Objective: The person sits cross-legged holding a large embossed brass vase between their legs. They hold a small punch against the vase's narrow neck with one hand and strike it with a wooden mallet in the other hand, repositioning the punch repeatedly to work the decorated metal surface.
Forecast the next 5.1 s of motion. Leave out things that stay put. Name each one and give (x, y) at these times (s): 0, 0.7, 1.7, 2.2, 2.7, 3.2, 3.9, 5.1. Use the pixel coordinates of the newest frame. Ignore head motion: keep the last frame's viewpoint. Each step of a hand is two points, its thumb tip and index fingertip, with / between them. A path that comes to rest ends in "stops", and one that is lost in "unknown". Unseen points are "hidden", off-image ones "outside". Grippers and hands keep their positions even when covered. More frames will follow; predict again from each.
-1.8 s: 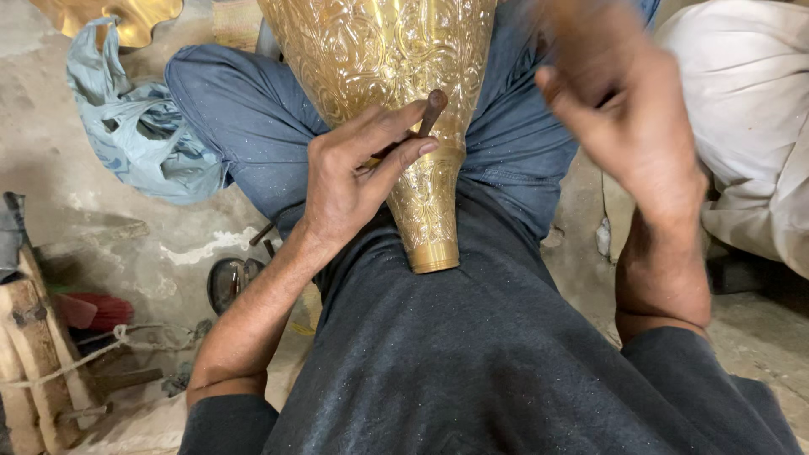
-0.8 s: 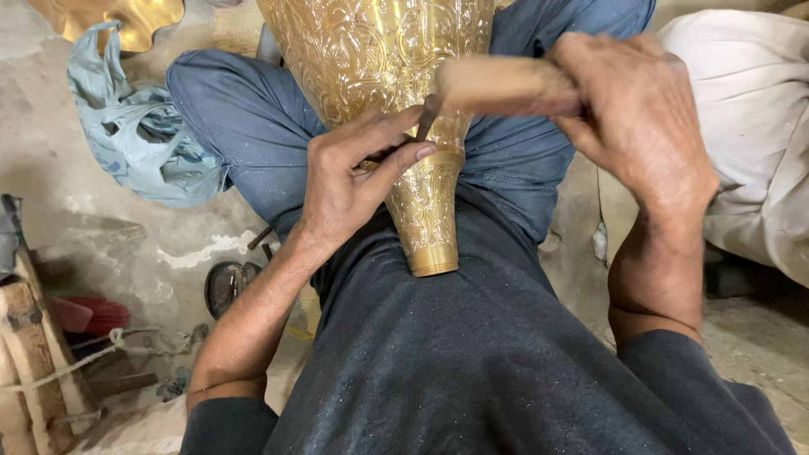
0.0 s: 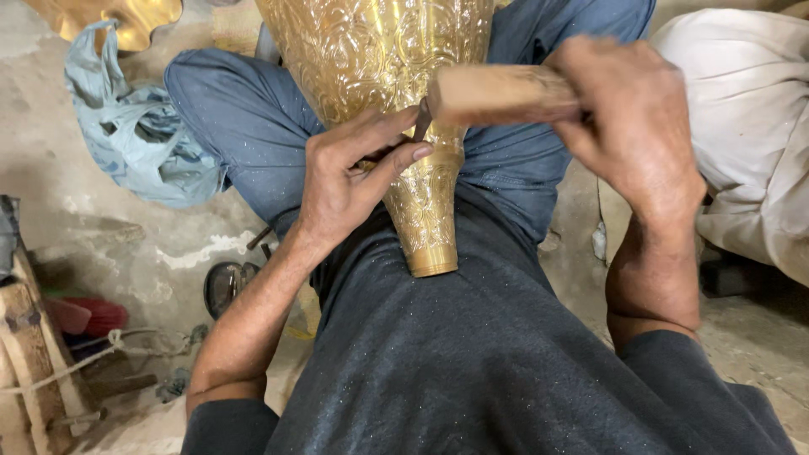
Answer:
small steel punch: (422, 123) (423, 132) (425, 133) (425, 136) (417, 141) (382, 153) (386, 125) (406, 124)
wooden stick mallet: (531, 95) (527, 102) (560, 66) (553, 69) (524, 107) (499, 125) (512, 94) (506, 96)
left hand: (424, 151)/(417, 110) (423, 153)/(418, 112) (417, 162)/(414, 122) (419, 168)/(418, 128) (413, 168)/(415, 130) (388, 176)/(386, 143) (392, 153)/(385, 124) (405, 154)/(397, 114)
right hand: (555, 107)/(568, 84) (550, 117)/(566, 90) (539, 110)/(568, 83) (543, 115)/(570, 62) (552, 116)/(565, 84) (527, 123)/(526, 93) (510, 133)/(529, 97) (519, 98)/(531, 85)

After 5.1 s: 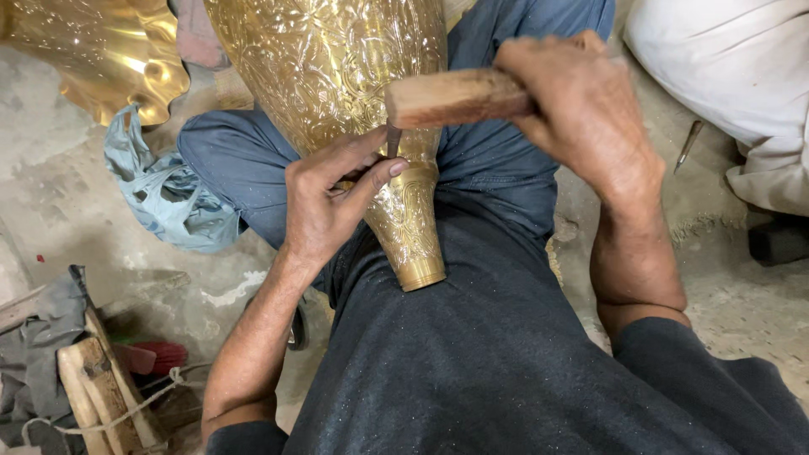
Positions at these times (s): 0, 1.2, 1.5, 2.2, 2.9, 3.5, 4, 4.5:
small steel punch: (393, 142) (387, 144) (409, 137) (405, 141) (414, 140) (422, 134) (420, 141) (422, 143)
wooden stick mallet: (487, 95) (480, 99) (471, 109) (496, 93) (496, 101) (520, 67) (492, 109) (497, 110)
left hand: (397, 170)/(383, 133) (393, 171)/(385, 138) (413, 167)/(402, 128) (412, 165)/(401, 134) (418, 163)/(407, 130) (419, 166)/(412, 126) (417, 167)/(408, 128) (422, 166)/(414, 127)
right hand: (501, 94)/(509, 80) (495, 114)/(505, 88) (489, 128)/(487, 93) (512, 88)/(519, 67) (517, 102)/(524, 84) (496, 117)/(519, 99) (509, 128)/(522, 104) (505, 117)/(525, 106)

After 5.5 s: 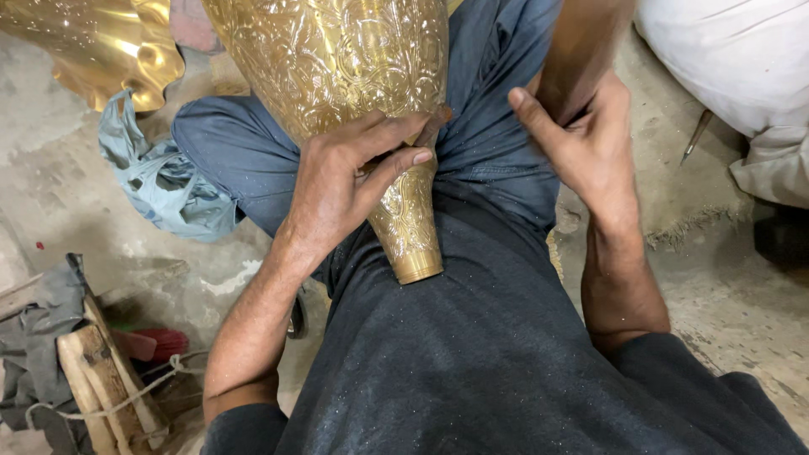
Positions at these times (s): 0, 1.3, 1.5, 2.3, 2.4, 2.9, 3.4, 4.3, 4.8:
small steel punch: (431, 129) (431, 136) (430, 137) (290, 125) (305, 129) (342, 153) (366, 141) (365, 151) (362, 141)
wooden stick mallet: (579, 53) (514, 95) (509, 102) (434, 256) (421, 258) (435, 235) (434, 72) (441, 71) (438, 51)
left hand: (422, 161)/(417, 122) (423, 166)/(423, 122) (424, 166)/(424, 124) (314, 140)/(294, 110) (328, 142)/(309, 109) (362, 169)/(342, 141) (383, 168)/(358, 136) (379, 174)/(354, 147) (380, 170)/(352, 140)
right hand: (521, 102)/(535, 108) (526, 117)/(544, 88) (523, 115)/(540, 100) (460, 264)/(445, 227) (441, 271)/(430, 230) (463, 250)/(444, 211) (465, 103)/(435, 36) (463, 81)/(466, 31) (463, 85)/(466, 36)

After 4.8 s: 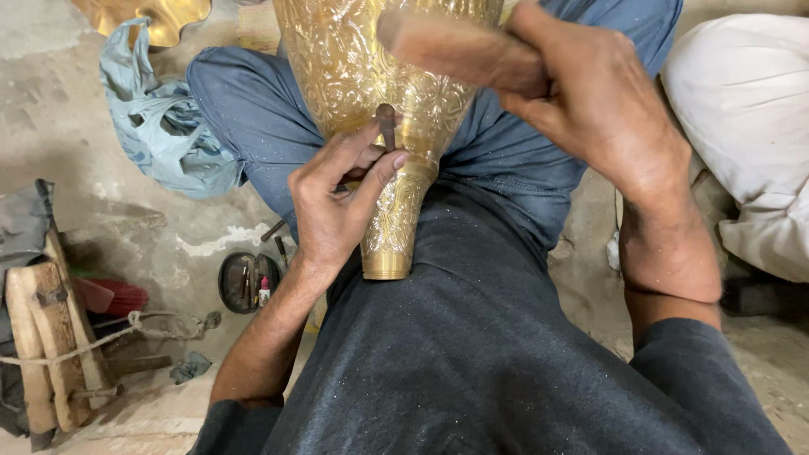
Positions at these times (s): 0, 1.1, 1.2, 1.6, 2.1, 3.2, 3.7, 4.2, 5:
small steel punch: (387, 129) (382, 121) (385, 126) (382, 120) (383, 125) (378, 119) (382, 122) (384, 128) (369, 131)
wooden stick mallet: (487, 57) (494, 27) (482, 68) (481, 50) (483, 68) (507, 26) (492, 43) (475, 76) (490, 83)
left hand: (399, 162)/(378, 125) (397, 155)/(374, 117) (398, 156)/(375, 117) (395, 153)/(374, 118) (396, 153)/(373, 118) (393, 153)/(373, 118) (396, 154)/(374, 119) (395, 156)/(373, 122) (378, 153)/(363, 153)
right hand: (502, 96)/(519, 49) (502, 76)/(501, 25) (509, 79)/(511, 34) (494, 75)/(499, 17) (500, 77)/(503, 32) (502, 76)/(501, 23) (495, 82)/(501, 19) (497, 84)/(501, 45) (507, 94)/(513, 53)

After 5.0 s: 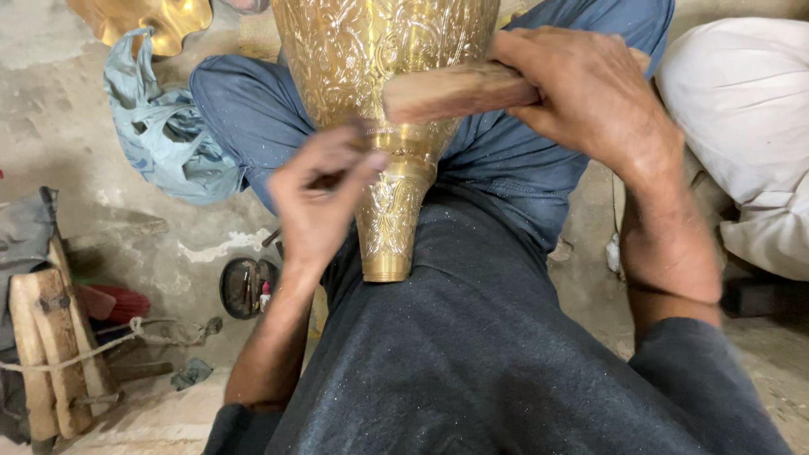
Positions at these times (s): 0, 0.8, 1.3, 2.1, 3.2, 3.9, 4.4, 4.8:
small steel punch: (368, 135) (405, 144) (400, 152) (390, 156) stops
wooden stick mallet: (487, 87) (507, 112) (495, 129) (490, 120) (494, 127) (582, 87) (590, 82) (500, 121)
left hand: (377, 157)/(362, 157) (412, 169)/(402, 139) (400, 176)/(391, 145) (389, 177)/(380, 141) stops
right hand: (504, 98)/(508, 57) (511, 148)/(531, 122) (499, 141)/(513, 107) (497, 135)/(527, 78) (512, 138)/(520, 109) (530, 102)/(544, 102) (531, 95)/(551, 96) (512, 115)/(531, 108)

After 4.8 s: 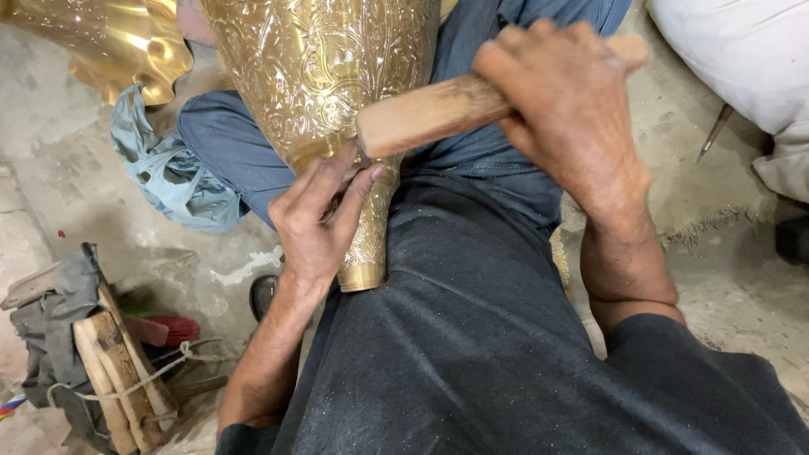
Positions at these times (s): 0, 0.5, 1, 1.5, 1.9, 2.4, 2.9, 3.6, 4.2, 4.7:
small steel punch: (364, 155) (367, 147) (368, 146) (370, 148) (373, 150) (378, 151) (376, 139) (387, 140) (380, 134) (391, 141)
wooden stick mallet: (470, 101) (534, 49) (493, 64) (460, 108) (462, 105) (467, 104) (467, 102) (486, 75) (480, 97) (493, 66)
left hand: (374, 172)/(352, 141) (374, 172)/(352, 141) (374, 171)/(352, 140) (377, 173)/(355, 142) (379, 175)/(362, 140) (386, 172)/(370, 142) (387, 172)/(374, 138) (390, 173)/(375, 136) (393, 164)/(374, 128) (394, 173)/(376, 135)
right hand: (483, 91)/(498, 80) (474, 111)/(484, 79) (485, 114)/(493, 71) (484, 118)/(503, 84) (484, 124)/(499, 89) (497, 116)/(503, 88) (481, 125)/(478, 86) (491, 115)/(498, 82) (491, 125)/(501, 93) (483, 106)/(500, 73)

